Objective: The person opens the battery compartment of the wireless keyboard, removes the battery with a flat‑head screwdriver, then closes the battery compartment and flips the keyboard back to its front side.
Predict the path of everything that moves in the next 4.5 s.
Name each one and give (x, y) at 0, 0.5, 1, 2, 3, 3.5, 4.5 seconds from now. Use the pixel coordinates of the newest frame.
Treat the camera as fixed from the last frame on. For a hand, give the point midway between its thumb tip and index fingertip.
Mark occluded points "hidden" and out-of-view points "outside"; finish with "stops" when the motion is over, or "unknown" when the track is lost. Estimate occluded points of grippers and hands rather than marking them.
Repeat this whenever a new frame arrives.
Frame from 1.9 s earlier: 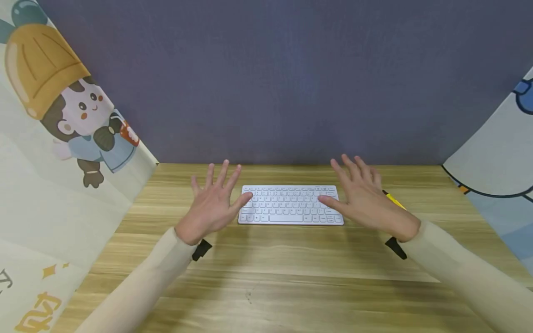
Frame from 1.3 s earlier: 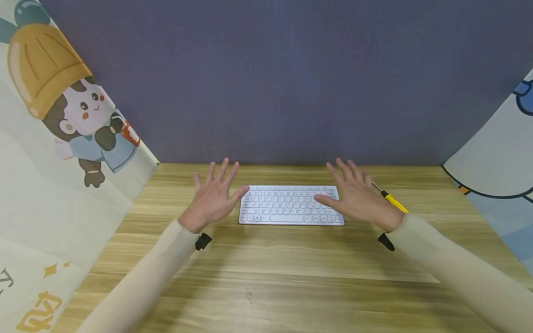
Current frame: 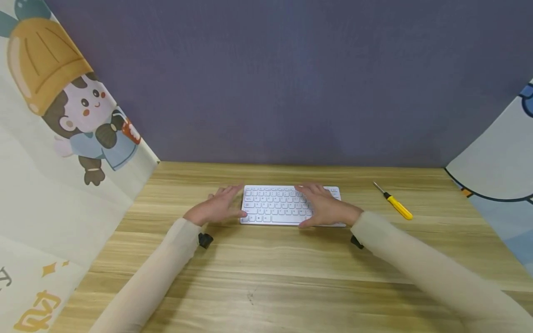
white wireless keyboard: (292, 205) (292, 205) (291, 204) (290, 202) (282, 194) (276, 189) (271, 182)
left hand: (247, 199) (245, 208) (245, 207) (245, 203) (235, 183) (237, 170) (247, 151)
right hand: (299, 207) (291, 208) (289, 207) (289, 205) (284, 195) (283, 193) (278, 191)

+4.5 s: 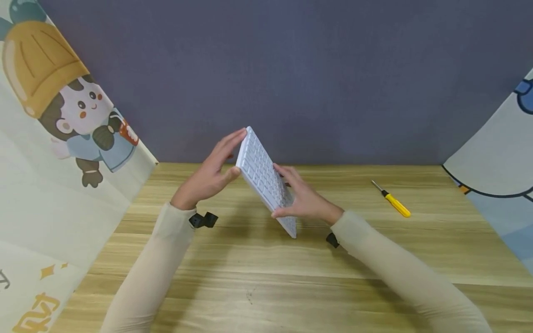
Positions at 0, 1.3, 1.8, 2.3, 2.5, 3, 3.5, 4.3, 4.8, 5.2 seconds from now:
white wireless keyboard: (268, 181) (280, 179) (282, 179) (283, 180) (283, 180) (285, 180) (286, 180) (290, 180) (295, 180) (300, 181)
left hand: (243, 150) (276, 145) (280, 146) (282, 147) (282, 146) (285, 147) (286, 144) (290, 147) (297, 155) (300, 160)
right hand: (276, 190) (286, 183) (290, 177) (292, 169) (293, 164) (297, 149) (299, 144) (306, 140) (315, 140) (320, 142)

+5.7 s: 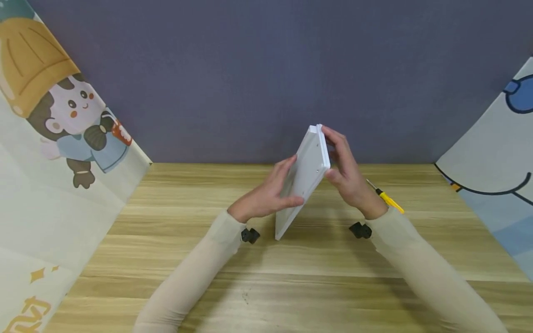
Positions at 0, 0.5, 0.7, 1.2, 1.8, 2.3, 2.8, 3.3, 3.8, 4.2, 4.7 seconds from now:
white wireless keyboard: (301, 182) (305, 184) (305, 184) (302, 187) (294, 192) (290, 194) (285, 197) (284, 200) (280, 206) stops
left hand: (302, 176) (302, 186) (301, 189) (297, 191) (285, 202) (276, 204) (270, 204) (271, 206) (271, 209) stops
right hand: (328, 148) (336, 150) (338, 150) (338, 154) (338, 165) (337, 171) (333, 180) (330, 189) (326, 203) (327, 205) (321, 195)

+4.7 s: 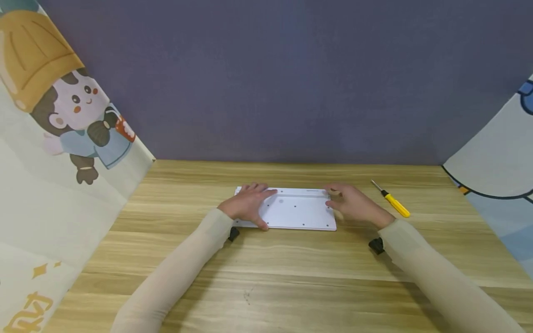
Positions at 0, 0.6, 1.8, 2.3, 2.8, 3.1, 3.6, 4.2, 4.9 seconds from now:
left hand: (275, 211) (275, 212) (252, 209) (249, 209) stops
right hand: (327, 196) (313, 189) (311, 192) (310, 192) (311, 192) (311, 191) (313, 183) (310, 183) (318, 181)

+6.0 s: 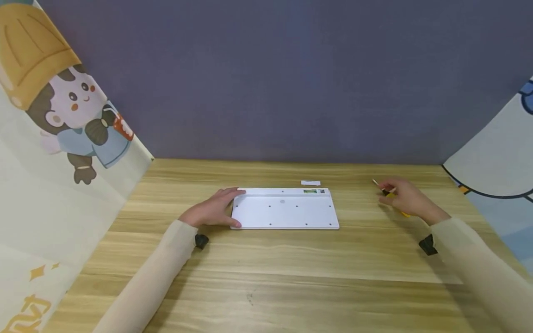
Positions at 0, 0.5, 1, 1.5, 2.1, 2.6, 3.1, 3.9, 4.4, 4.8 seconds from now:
yellow-handled screwdriver: (389, 196) (392, 199) (392, 195) (395, 184) (380, 176) (360, 172) (343, 170) (326, 175) stops
right hand: (383, 194) (398, 202) (400, 197) (406, 179) (389, 168) (368, 163) (350, 163) (333, 169) (332, 170) (327, 171)

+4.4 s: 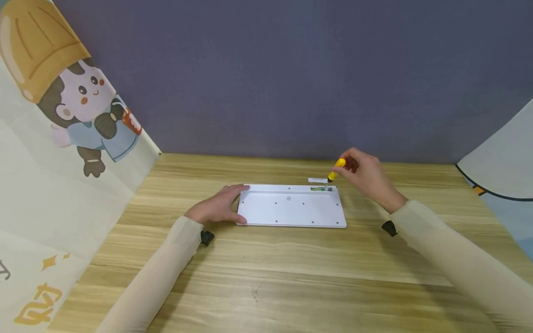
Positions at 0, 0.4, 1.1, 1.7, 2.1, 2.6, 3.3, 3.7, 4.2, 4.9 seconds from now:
yellow-handled screwdriver: (334, 174) (330, 174) (328, 174) (329, 174) (339, 174) (348, 179) (350, 180) (350, 182) (351, 183) (361, 181)
right hand: (341, 169) (336, 169) (330, 168) (330, 168) (343, 168) (357, 172) (361, 177) (363, 178) (362, 181) (373, 180)

